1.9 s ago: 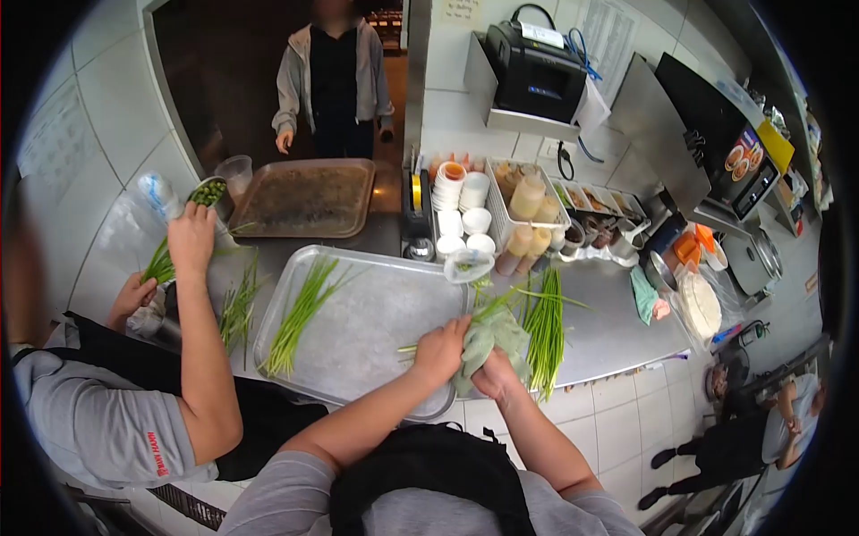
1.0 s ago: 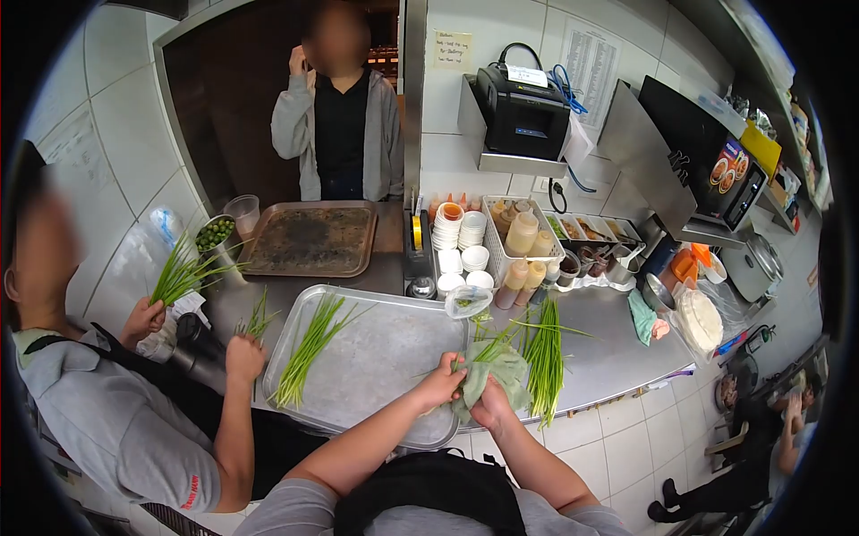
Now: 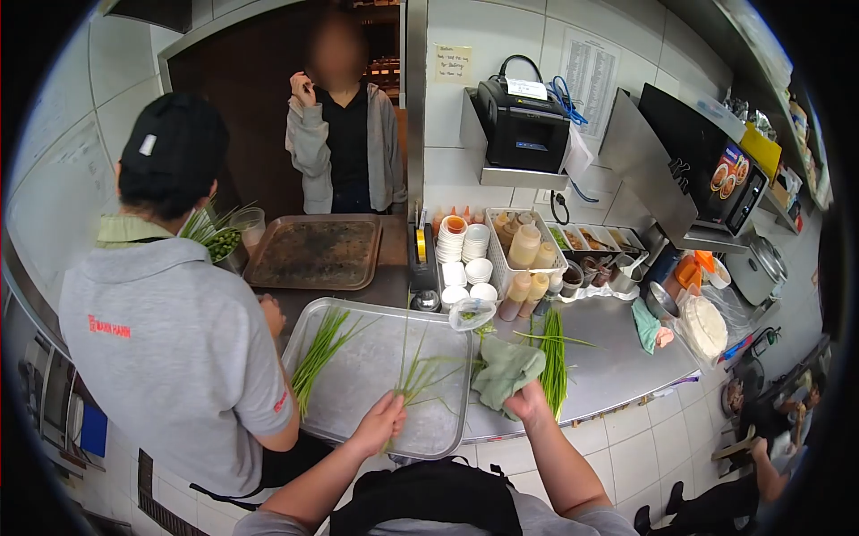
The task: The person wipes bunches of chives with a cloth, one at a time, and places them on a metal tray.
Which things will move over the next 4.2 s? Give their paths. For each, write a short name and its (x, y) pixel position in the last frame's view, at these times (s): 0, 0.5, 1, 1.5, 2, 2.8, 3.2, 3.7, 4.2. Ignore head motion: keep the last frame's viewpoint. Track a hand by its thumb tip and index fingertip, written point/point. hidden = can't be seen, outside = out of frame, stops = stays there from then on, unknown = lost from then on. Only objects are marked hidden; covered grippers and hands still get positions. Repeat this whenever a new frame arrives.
light green cloth: (507, 370) (490, 386) (489, 382) (493, 377) (491, 388) (495, 380) (486, 385) (497, 377) (493, 382)
small bunch of chives: (408, 385) (488, 370) (483, 378) (421, 399) (476, 360) (426, 365) (484, 367) (427, 371) (474, 351)
left hand: (403, 395)/(408, 401) (479, 385)/(483, 394) (466, 406)/(468, 406) (407, 415)/(418, 418) (469, 374)/(475, 375) (427, 380)/(438, 381) (467, 403)/(470, 397) (431, 389)/(436, 395) (475, 368)/(486, 365)
right hand: (518, 353)/(504, 348) (485, 381)/(481, 377) (491, 375)/(486, 369) (503, 346)/(487, 348) (473, 383)/(465, 379) (507, 361)/(489, 359) (486, 371)/(482, 367) (512, 354)/(494, 353) (477, 378)/(473, 366)

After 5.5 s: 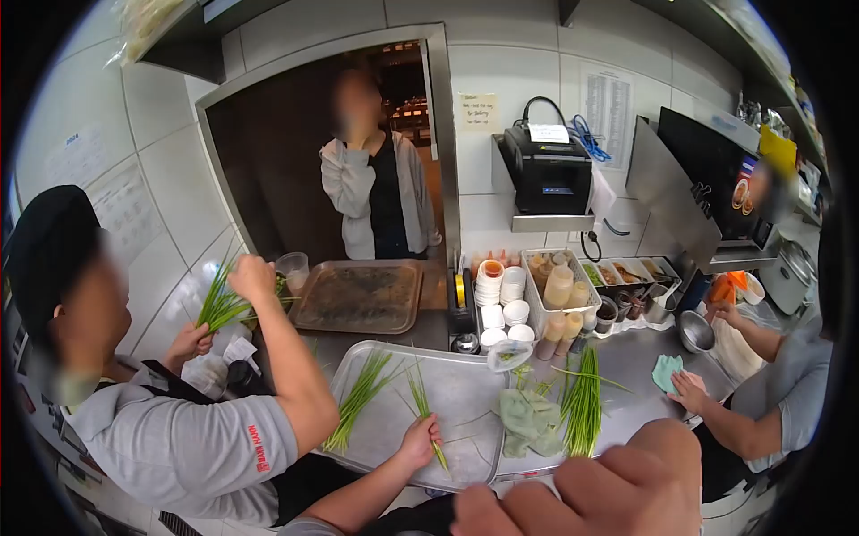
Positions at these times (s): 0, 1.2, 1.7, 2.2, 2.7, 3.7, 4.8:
small bunch of chives: (424, 410) (359, 426) (343, 436) (340, 434) (353, 427) (435, 424) (441, 407)
left hand: (434, 412)/(433, 416) (374, 445)/(376, 443) (357, 450)/(359, 447) (354, 448)/(357, 444) (364, 445)/(368, 441) (445, 438)/(448, 436) (450, 424)/(454, 421)
right hand: (451, 518)/(466, 455) (337, 209)/(344, 223) (326, 223)/(341, 216) (305, 234)/(318, 213) (297, 268)/(297, 260) outside unknown

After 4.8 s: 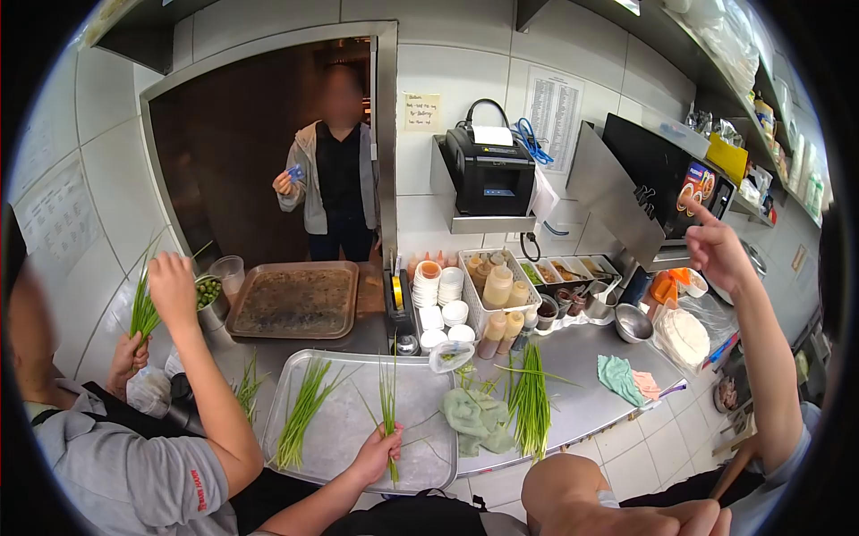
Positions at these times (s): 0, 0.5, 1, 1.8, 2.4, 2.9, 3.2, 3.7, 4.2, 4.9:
light green cloth: (478, 419) (478, 419) (478, 419) (466, 410) (468, 423) (461, 418) (462, 420) (476, 402) (462, 425) (461, 424)
small bunch of chives: (388, 413) (369, 410) (375, 409) (399, 404) (454, 388) (453, 394) (452, 391) (399, 427) (441, 396) (451, 385)
left hand: (399, 430)/(403, 426) (383, 427)/(386, 424) (386, 426)/(390, 423) (400, 411)/(411, 410) (452, 395)/(462, 402) (442, 410)/(447, 410) (440, 424)/(448, 414) (401, 435)/(404, 441) (442, 401)/(454, 394) (441, 396)/(453, 393)

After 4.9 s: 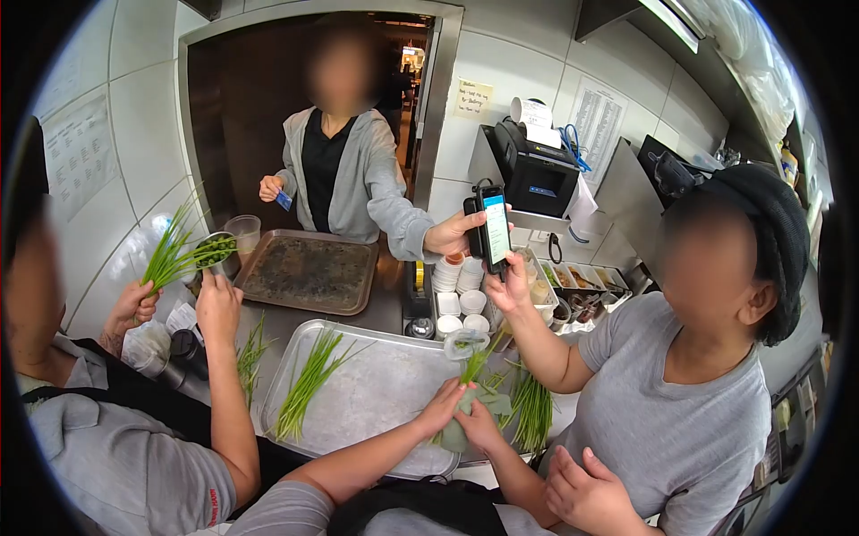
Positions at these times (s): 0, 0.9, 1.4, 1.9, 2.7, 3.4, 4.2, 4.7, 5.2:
light green cloth: (475, 413) (474, 419) (466, 413) (464, 409) (473, 409) (475, 414) (495, 400) (478, 407) (484, 405)
small bunch of chives: (470, 373) (446, 370) (447, 375) (452, 388) (449, 371) (474, 382) (371, 393) (465, 375) (468, 384)
left hand: (460, 383)/(470, 381) (451, 378)/(462, 384) (447, 386)/(455, 381) (456, 395)/(465, 385) (450, 376)/(460, 381) (450, 405)/(454, 400) (377, 406)/(385, 411) (461, 392)/(458, 388) (472, 397)/(476, 403)
right hand: (456, 404)/(453, 394) (449, 413)/(448, 408) (459, 410)/(457, 397) (473, 385)/(461, 384) (479, 394)/(469, 389) (457, 399)/(455, 396) (510, 373)/(508, 371) (475, 391)/(471, 389) (479, 392)/(471, 391)

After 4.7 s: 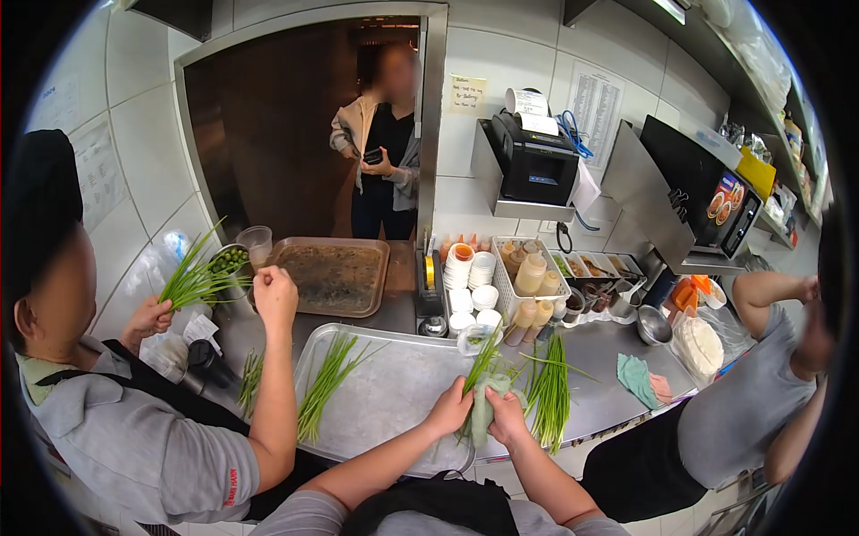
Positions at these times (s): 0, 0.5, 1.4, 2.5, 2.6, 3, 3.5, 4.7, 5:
small bunch of chives: (476, 370) (480, 379) (445, 376) (430, 325) (424, 316) (487, 384) (436, 398) (456, 357) (429, 338)
left hand: (472, 387)/(470, 384) (483, 392)/(488, 398) (454, 380)/(467, 388) (441, 331)/(455, 336) (433, 323)/(446, 328) (479, 393)/(486, 402) (424, 403)/(426, 412) (468, 377)/(477, 369) (444, 349)/(451, 341)
right hand: (487, 386)/(483, 384) (492, 387)/(484, 386) (503, 381)/(486, 381) (475, 411)/(472, 406) (490, 405)/(486, 400) (477, 401)/(475, 393) (520, 369)/(513, 364) (469, 401)/(464, 400) (479, 402)/(465, 406)

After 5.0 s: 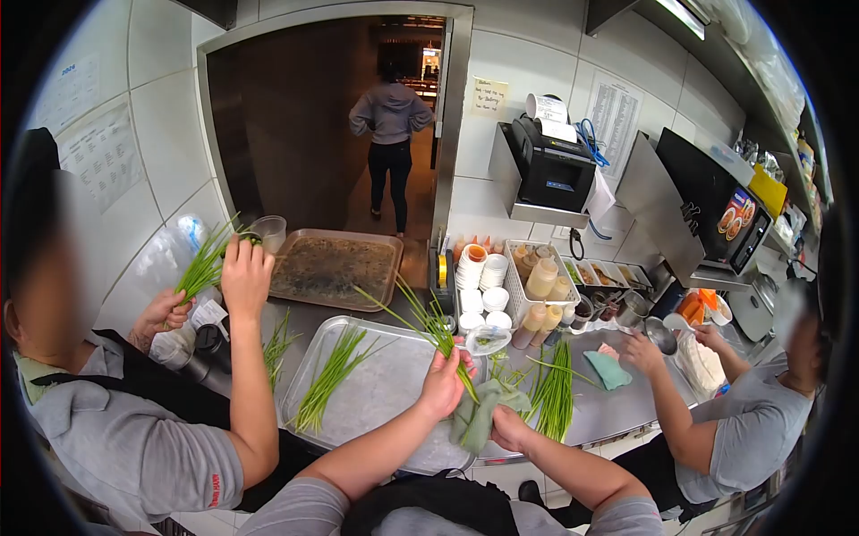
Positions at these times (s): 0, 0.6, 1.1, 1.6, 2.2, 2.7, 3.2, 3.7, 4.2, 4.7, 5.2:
light green cloth: (486, 413) (492, 399) (489, 403) (491, 400) (504, 398) (536, 364) (697, 393) (637, 393) (595, 397) (596, 400) (589, 388)
small bunch of chives: (440, 335) (471, 342) (482, 391) (337, 348) hidden hidden hidden hidden hidden hidden hidden
small bunch of chives: hidden hidden hidden hidden hidden hidden hidden hidden hidden (559, 379) (534, 376)
left hand: (455, 346)/(462, 339) (477, 346)/(493, 352) (472, 409)/(472, 417) (332, 360)/(326, 352) (293, 363)/(277, 345) (478, 409)/(482, 387) (538, 388)/(535, 387) (554, 407)/(543, 403) (573, 428)/(561, 412) (549, 382)/(535, 385) (519, 384)/(519, 392)
right hand: (484, 402)/(471, 405) (521, 378)/(492, 377) (493, 385)/(489, 381) (520, 385)/(498, 381) (546, 384)/(514, 377) (576, 342)/(540, 334) (740, 397)/(729, 367) (663, 382)/(652, 373) (595, 389)/(593, 382) (617, 386)/(599, 383) (589, 389)/(591, 375)

